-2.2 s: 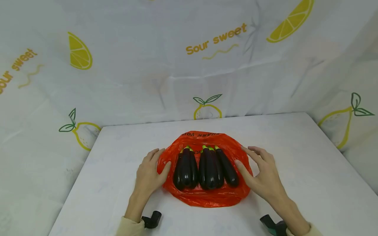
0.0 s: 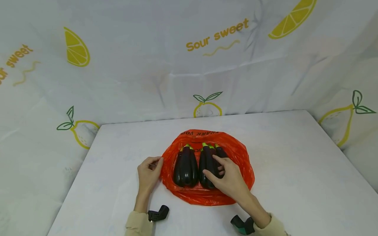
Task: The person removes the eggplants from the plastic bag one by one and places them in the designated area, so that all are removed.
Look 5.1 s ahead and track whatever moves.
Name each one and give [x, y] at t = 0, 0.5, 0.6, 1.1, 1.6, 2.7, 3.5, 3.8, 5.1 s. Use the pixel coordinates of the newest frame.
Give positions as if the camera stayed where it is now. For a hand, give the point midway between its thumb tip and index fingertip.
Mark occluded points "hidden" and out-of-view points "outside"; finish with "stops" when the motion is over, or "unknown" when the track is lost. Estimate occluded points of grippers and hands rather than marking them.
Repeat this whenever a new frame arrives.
dark purple eggplant: [209, 165] [208, 163] [209, 163] [217, 160] [238, 147] [258, 142] [257, 146] stops
right hand: [213, 165] [214, 166] [215, 166] [222, 162] [244, 149] [266, 143] [265, 148] stops

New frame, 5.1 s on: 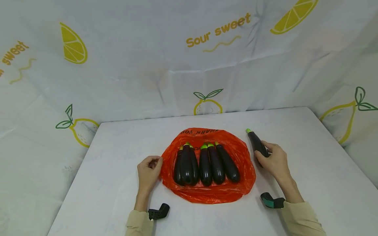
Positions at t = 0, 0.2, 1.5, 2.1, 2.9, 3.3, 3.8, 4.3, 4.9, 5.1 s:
right hand: [265, 147] [265, 147] [248, 141] [222, 147] [196, 157] [188, 161] [187, 163] stops

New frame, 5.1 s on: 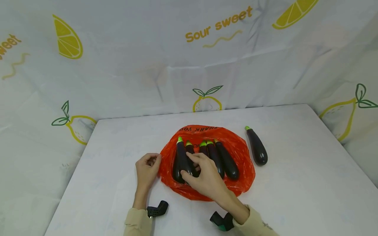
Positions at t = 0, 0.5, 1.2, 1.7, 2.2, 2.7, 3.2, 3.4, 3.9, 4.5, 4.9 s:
dark purple eggplant: [184, 159] [192, 156] [199, 152] [205, 150] [215, 145] [233, 138] [243, 137] [246, 136] [261, 132] [271, 135] [271, 138]
right hand: [188, 163] [196, 159] [202, 157] [210, 153] [221, 147] [240, 141] [250, 140] [254, 139] [269, 136] [281, 137] [281, 141]

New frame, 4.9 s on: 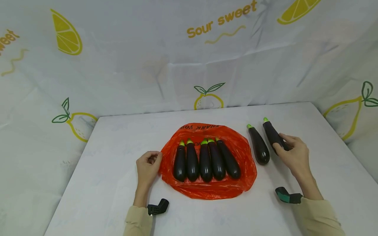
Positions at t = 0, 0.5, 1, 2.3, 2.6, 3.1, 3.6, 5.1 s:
right hand: [284, 140] [282, 142] [280, 142] [280, 137] [270, 137] [255, 141] [241, 145] [231, 154]

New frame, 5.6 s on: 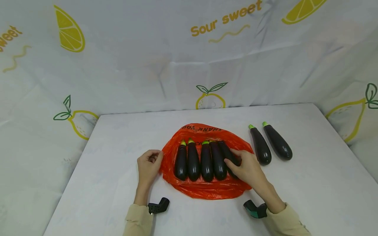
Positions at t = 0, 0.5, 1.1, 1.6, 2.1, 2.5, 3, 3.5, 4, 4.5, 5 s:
dark purple eggplant: [230, 157] [229, 157] [229, 156] [228, 157] [233, 155] [238, 152] [248, 147] [258, 143] [269, 138] [283, 132] [289, 132]
right hand: [233, 156] [233, 154] [233, 155] [233, 157] [237, 156] [243, 153] [253, 149] [264, 145] [276, 139] [291, 134] [298, 133]

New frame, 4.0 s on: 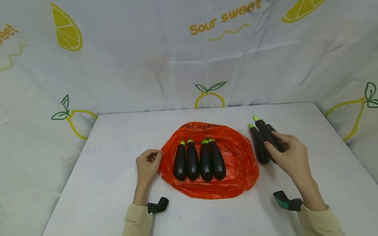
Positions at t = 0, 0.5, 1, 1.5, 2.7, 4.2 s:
dark purple eggplant: [268, 137] [283, 132] [288, 131] [287, 133] [283, 137] [280, 134]
right hand: [275, 139] [291, 133] [298, 132] [296, 134] [291, 137] [293, 136]

